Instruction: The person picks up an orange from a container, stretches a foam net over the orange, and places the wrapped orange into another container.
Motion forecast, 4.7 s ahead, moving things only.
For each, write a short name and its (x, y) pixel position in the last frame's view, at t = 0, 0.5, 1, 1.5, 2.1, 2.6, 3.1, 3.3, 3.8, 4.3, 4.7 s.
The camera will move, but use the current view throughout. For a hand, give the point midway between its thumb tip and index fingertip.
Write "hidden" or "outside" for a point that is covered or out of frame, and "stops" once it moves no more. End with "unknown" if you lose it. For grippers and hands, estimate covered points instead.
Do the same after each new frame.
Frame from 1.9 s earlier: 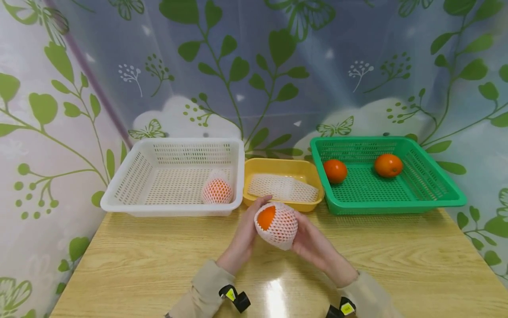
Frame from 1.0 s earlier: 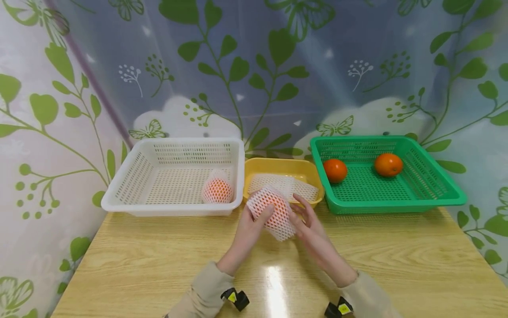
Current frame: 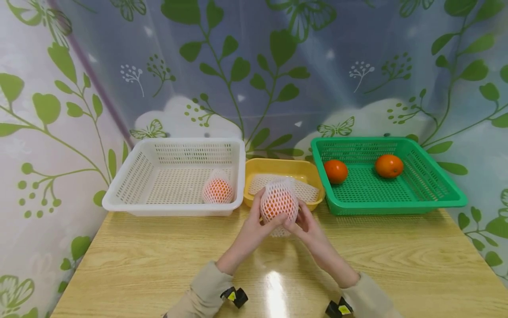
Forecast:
orange wrapped in white foam net: (279, 205) (262, 198) (204, 168) (179, 168) (190, 190) (188, 189) stops
orange: (336, 172) (336, 172) (336, 172) (336, 172) (336, 172) (334, 171) (338, 174) (340, 174) (340, 164) (306, 180) (290, 189)
left hand: (275, 196) (261, 187) (206, 162) (184, 165) (193, 180) (193, 178) (191, 172) (195, 168) (225, 161) (273, 179) (287, 188)
right hand: (285, 205) (282, 202) (317, 174) (334, 163) (334, 165) (330, 169) (332, 172) (335, 170) (337, 159) (305, 174) (287, 184)

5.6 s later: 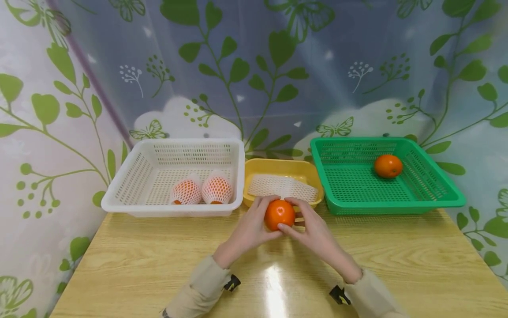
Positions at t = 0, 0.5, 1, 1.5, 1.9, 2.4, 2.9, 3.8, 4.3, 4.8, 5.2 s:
orange: (279, 216) (278, 227) (276, 233) (274, 235) stops
white foam net: (272, 185) (272, 185) (272, 185) (272, 185) (272, 185) (267, 187) (270, 181) (281, 174) (277, 183) (282, 212) (274, 216)
left hand: (280, 212) (280, 222) (278, 228) (276, 229) (276, 229) (277, 230) (277, 229) (267, 195) (261, 188) (276, 196) (276, 202)
right hand: (280, 210) (277, 222) (276, 227) (280, 212) (283, 180) (284, 180) (287, 180) (286, 189) (279, 201) (283, 202) (285, 202)

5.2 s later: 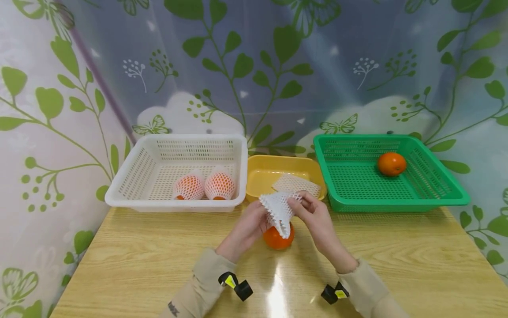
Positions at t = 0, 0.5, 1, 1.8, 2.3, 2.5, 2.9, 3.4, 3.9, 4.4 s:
orange: (279, 236) (279, 236) (279, 236) (278, 231) (276, 231) (276, 220) (278, 218) (276, 220) (275, 213) (271, 218)
white foam net: (280, 211) (280, 213) (277, 224) (278, 231) (274, 232) (274, 221) (276, 219) (276, 220) (274, 214) (270, 218)
left hand: (278, 199) (270, 199) (266, 209) (265, 216) (263, 214) (262, 205) (265, 201) (266, 201) (265, 197) (266, 205)
right hand: (288, 198) (293, 200) (289, 210) (292, 216) (286, 214) (284, 205) (284, 203) (283, 204) (287, 201) (283, 209)

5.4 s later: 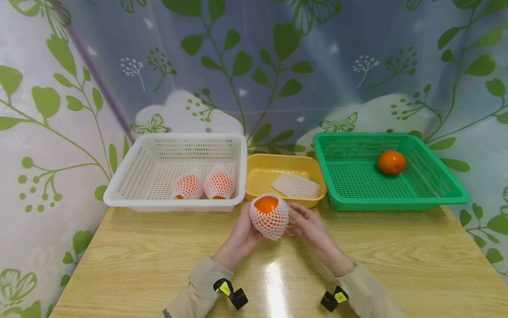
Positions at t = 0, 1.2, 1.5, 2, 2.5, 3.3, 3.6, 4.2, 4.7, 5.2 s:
orange: (269, 215) (278, 205) (279, 204) (275, 205) (274, 203) (195, 165) (157, 160) (155, 184) (160, 185) (159, 186)
white foam net: (269, 217) (277, 209) (279, 206) (275, 208) (274, 207) (195, 167) (157, 160) (157, 183) (161, 184) (160, 186)
left hand: (263, 198) (262, 197) (270, 192) (273, 196) (272, 196) (197, 158) (165, 154) (165, 172) (170, 176) (170, 174)
right hand: (285, 205) (280, 204) (282, 202) (278, 205) (280, 203) (341, 164) (364, 158) (389, 155) (388, 159) (384, 159)

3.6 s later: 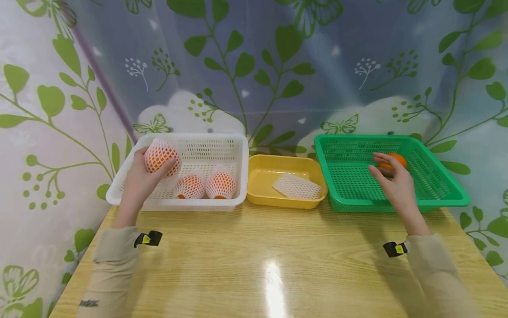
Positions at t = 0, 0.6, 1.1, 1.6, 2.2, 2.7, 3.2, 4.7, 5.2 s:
orange: (161, 159) (159, 183) (163, 184) (162, 185) stops
orange: (392, 163) (392, 163) (390, 164) (388, 163) (388, 171) (391, 177) (374, 168) (285, 200) (280, 223)
white foam net: (162, 159) (160, 182) (164, 183) (163, 184) stops
left hand: (167, 153) (167, 171) (172, 176) (172, 174) (171, 172) (161, 165) (181, 157) (284, 193) (281, 217)
right hand: (365, 160) (390, 157) (389, 161) (385, 161) (383, 165) (384, 170) (364, 163) (289, 194) (284, 216)

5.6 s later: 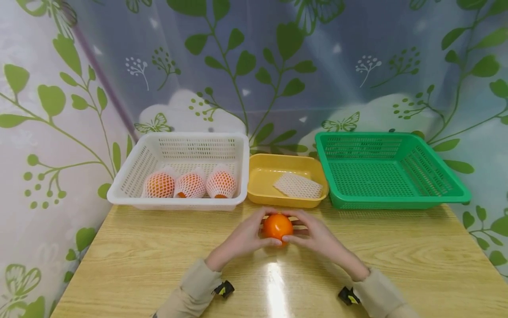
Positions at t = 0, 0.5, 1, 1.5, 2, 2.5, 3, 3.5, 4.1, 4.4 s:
white foam net: (298, 185) (298, 185) (298, 185) (290, 184) (287, 181) (286, 170) (291, 166) (283, 174) (281, 187) (285, 199)
left hand: (279, 224) (278, 224) (278, 224) (278, 225) (279, 225) (279, 224) (279, 202) (264, 182) (263, 179) (274, 184)
right hand: (280, 222) (280, 219) (292, 180) (297, 177) (292, 173) (294, 164) (301, 165) (291, 177) (289, 184) (283, 190)

